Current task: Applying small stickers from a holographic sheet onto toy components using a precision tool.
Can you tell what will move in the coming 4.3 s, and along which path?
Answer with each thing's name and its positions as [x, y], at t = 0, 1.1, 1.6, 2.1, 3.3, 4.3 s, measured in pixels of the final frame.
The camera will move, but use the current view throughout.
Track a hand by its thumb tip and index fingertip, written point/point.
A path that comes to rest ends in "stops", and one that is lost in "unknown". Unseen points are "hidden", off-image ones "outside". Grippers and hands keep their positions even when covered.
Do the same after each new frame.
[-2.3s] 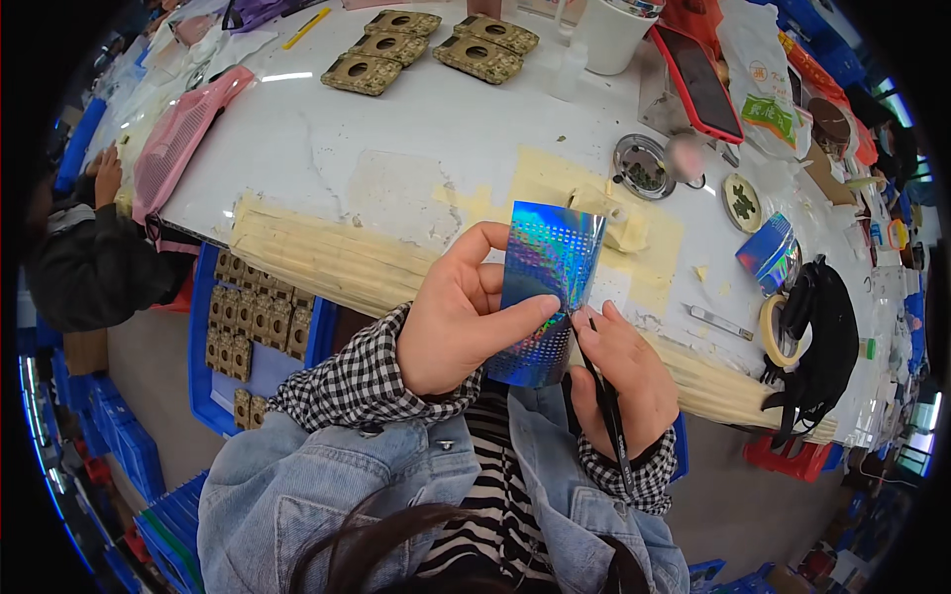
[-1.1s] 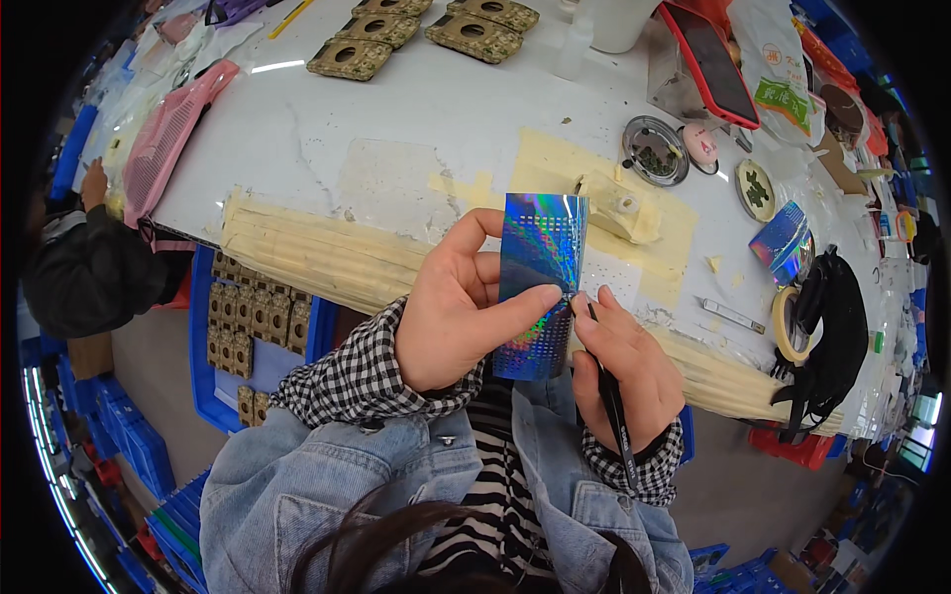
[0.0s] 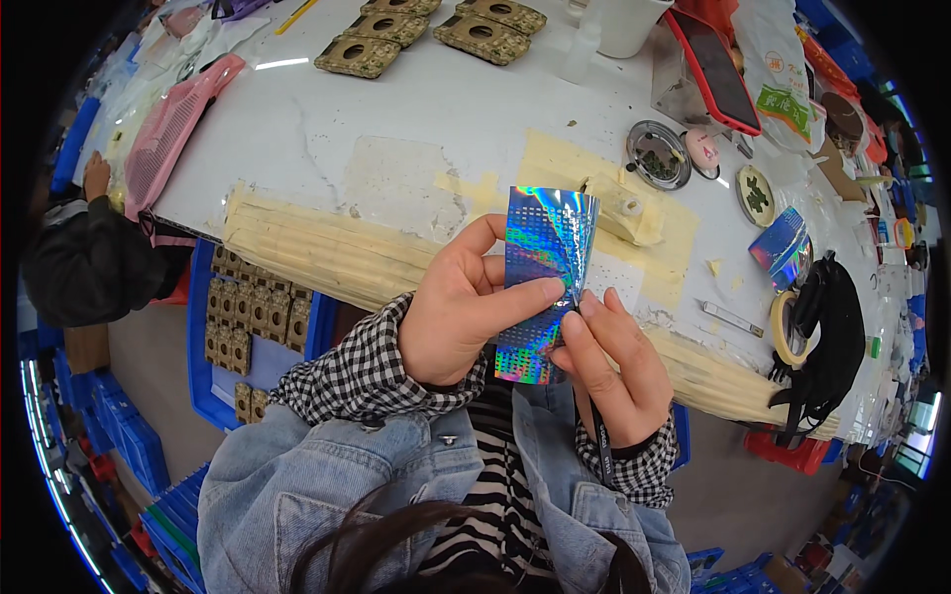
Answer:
blue holographic sticker sheet: [545, 282] [522, 242] [503, 230] [505, 233] [539, 274] [533, 275]
black tweezers: [596, 408] [644, 397] [621, 389] [637, 383] [614, 381] hidden
left hand: [551, 287]/[543, 231] [504, 240]/[495, 187] [479, 229]/[478, 180] [484, 232]/[475, 181] [539, 282]/[539, 220] [541, 283]/[536, 216]
right hand: [553, 353]/[565, 315] [607, 357]/[620, 326] [602, 346]/[604, 318] [616, 342]/[618, 324] [565, 340]/[589, 300] unknown

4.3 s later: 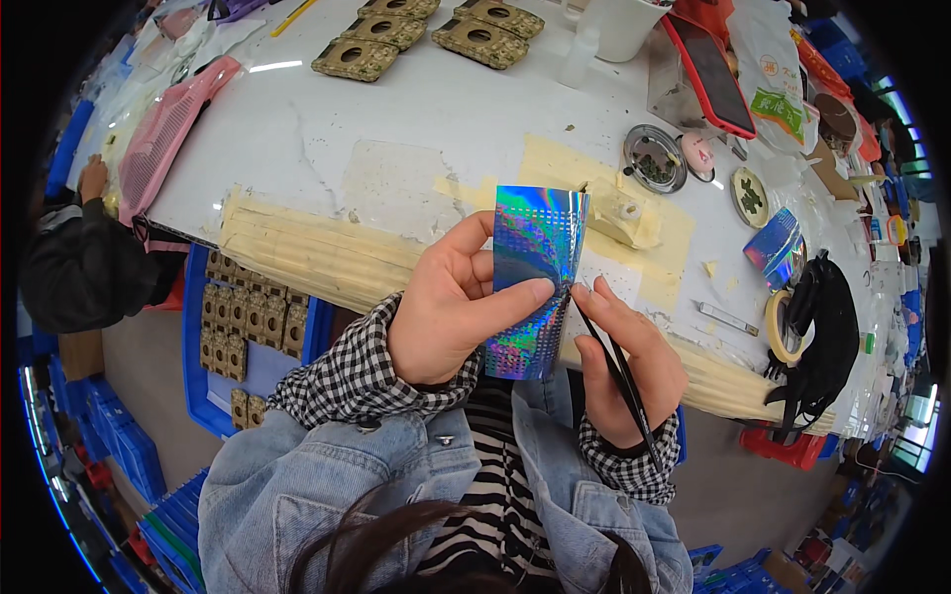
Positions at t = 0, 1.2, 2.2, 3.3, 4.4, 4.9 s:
blue holographic sticker sheet: [533, 279] [537, 283] [537, 282] [505, 240] [537, 261] [560, 257]
black tweezers: hidden [594, 403] [600, 401] [631, 387] [660, 389] [659, 385]
left hand: [541, 287]/[535, 220] [540, 285]/[539, 227] [542, 285]/[539, 225] [485, 236]/[480, 184] [514, 263]/[518, 210] [547, 266]/[553, 213]

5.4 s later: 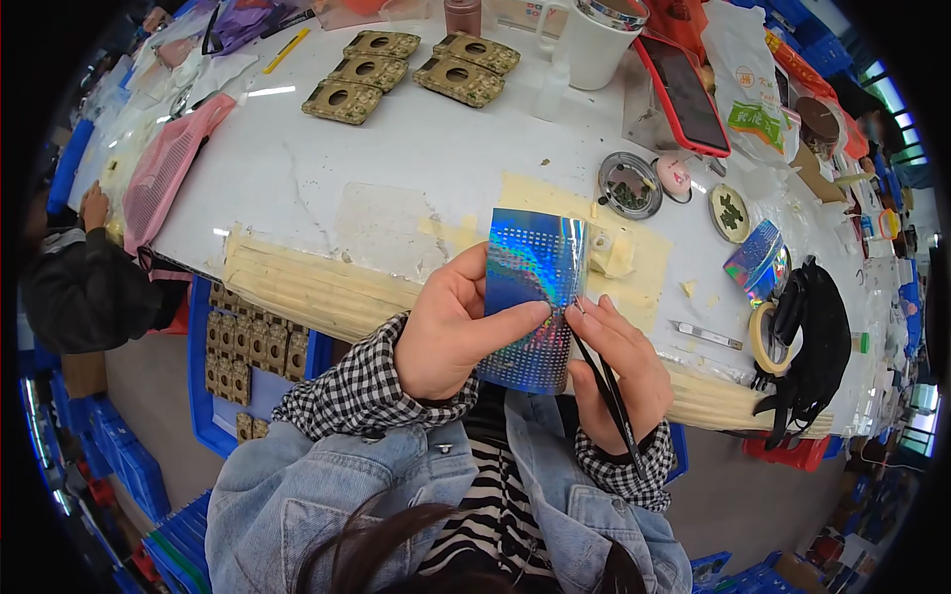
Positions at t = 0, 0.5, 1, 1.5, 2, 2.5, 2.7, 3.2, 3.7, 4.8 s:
black tweezers: [609, 395] [612, 391] [601, 392] [590, 412] [591, 414] [606, 413] [606, 414] [605, 413] [614, 405] [594, 400]
right hand: [563, 359]/[584, 315] [566, 356]/[586, 315] [556, 359]/[577, 314] [543, 368]/[558, 328] [542, 370]/[557, 330] [550, 380]/[564, 336] [551, 383]/[568, 336] [550, 383]/[566, 336] [567, 383]/[578, 334] [564, 364]/[571, 335]

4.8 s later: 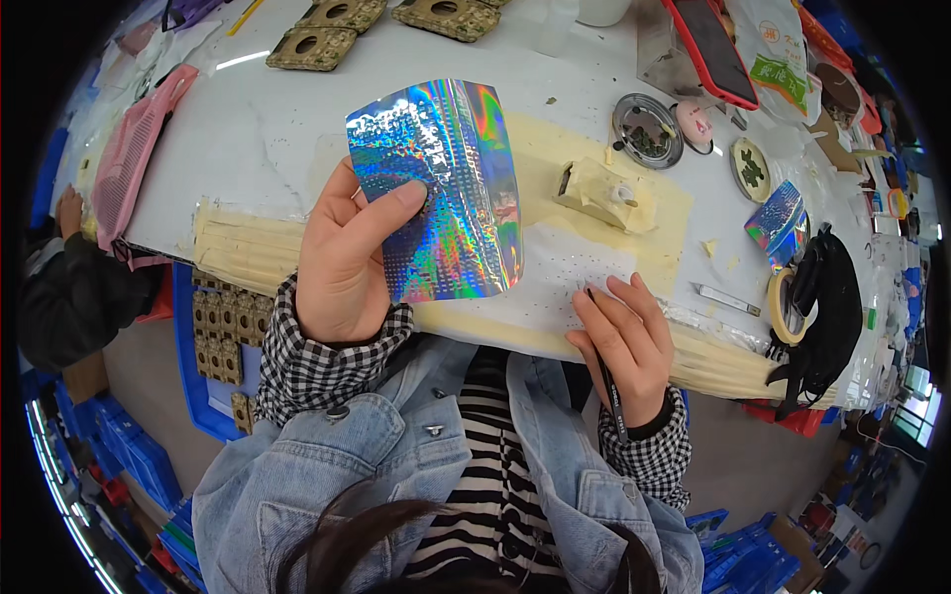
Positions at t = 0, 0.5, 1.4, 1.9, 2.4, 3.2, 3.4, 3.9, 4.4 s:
blue holographic sticker sheet: hidden [434, 193] [438, 201] [451, 209] [513, 253] [514, 254] [512, 255] [508, 258] [512, 264]
black tweezers: [608, 371] [596, 372] [595, 374] [634, 367] [609, 380] [612, 374] [613, 372] [613, 373] [588, 385]
right hand: [574, 329]/[582, 297] [574, 325]/[579, 308] [577, 333]/[582, 317] [600, 335]/[601, 306] [548, 339]/[569, 294] [558, 325]/[579, 278] [557, 324]/[578, 277] [555, 321]/[577, 273] [541, 316]/[563, 280]

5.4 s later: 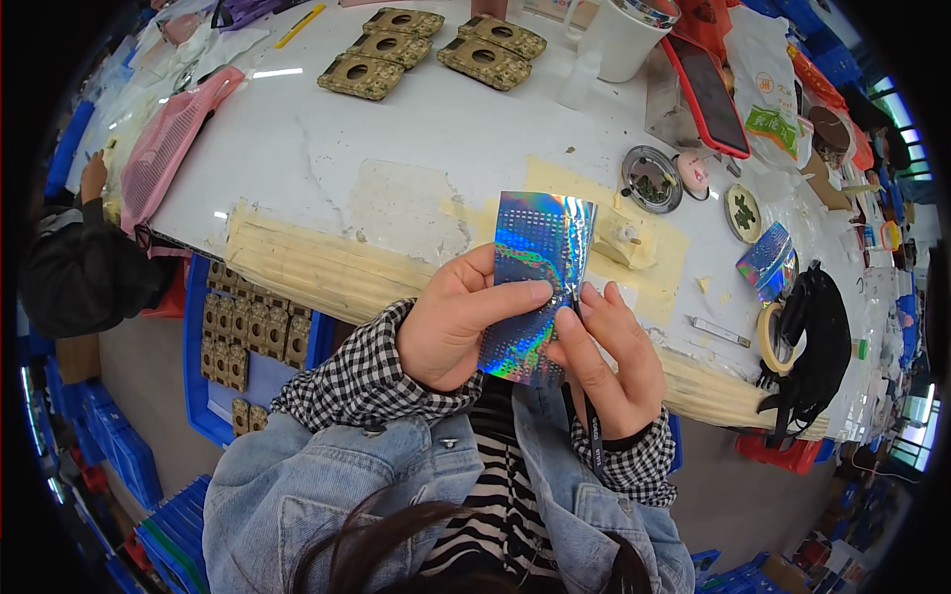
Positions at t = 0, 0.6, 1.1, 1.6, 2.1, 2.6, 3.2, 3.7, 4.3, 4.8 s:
blue holographic sticker sheet: [538, 287] [533, 288] [502, 249] [499, 250] [499, 251] [500, 251] [504, 255] [527, 287] stops
black tweezers: [590, 401] [632, 389] [654, 371] [645, 372] [646, 369] [642, 370] [669, 380] [614, 383] stops
left hand: [537, 287]/[552, 262] [536, 288]/[554, 262] [486, 243]/[502, 217] [481, 243]/[497, 217] [479, 246]/[498, 216] [480, 247]/[500, 219] [488, 251]/[507, 223] [528, 288]/[545, 257] stops
right hand: [546, 348]/[557, 313] [578, 353]/[589, 313] [622, 342]/[635, 311] [623, 336]/[622, 318] [626, 331]/[627, 319] [624, 339]/[631, 334] [640, 350]/[654, 324] [556, 355]/[588, 313] [560, 346]/[586, 313] [566, 341]/[596, 308]

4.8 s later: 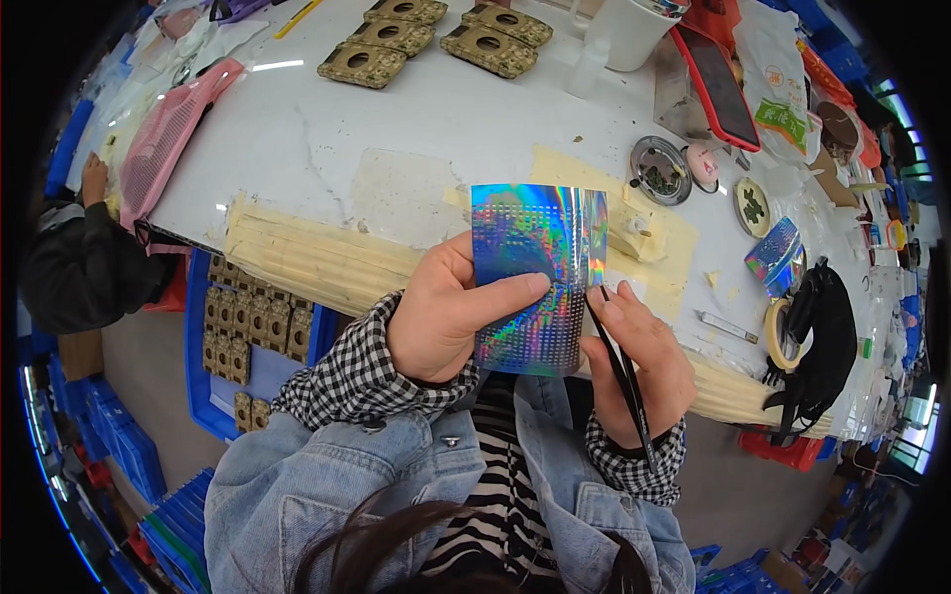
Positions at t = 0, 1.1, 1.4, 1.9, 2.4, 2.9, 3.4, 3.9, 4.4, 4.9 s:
black tweezers: [626, 379] [618, 383] [617, 382] [621, 382] [618, 380] [617, 381] [617, 380] [616, 381] [593, 399] [592, 399]
right hand: [574, 336]/[606, 302] [572, 330]/[598, 311] [573, 326]/[596, 308] [575, 327]/[596, 309] [568, 332]/[597, 307] [569, 327]/[595, 305] [569, 327]/[592, 305] [570, 324]/[592, 305] [554, 338]/[570, 304] [551, 342]/[567, 305]

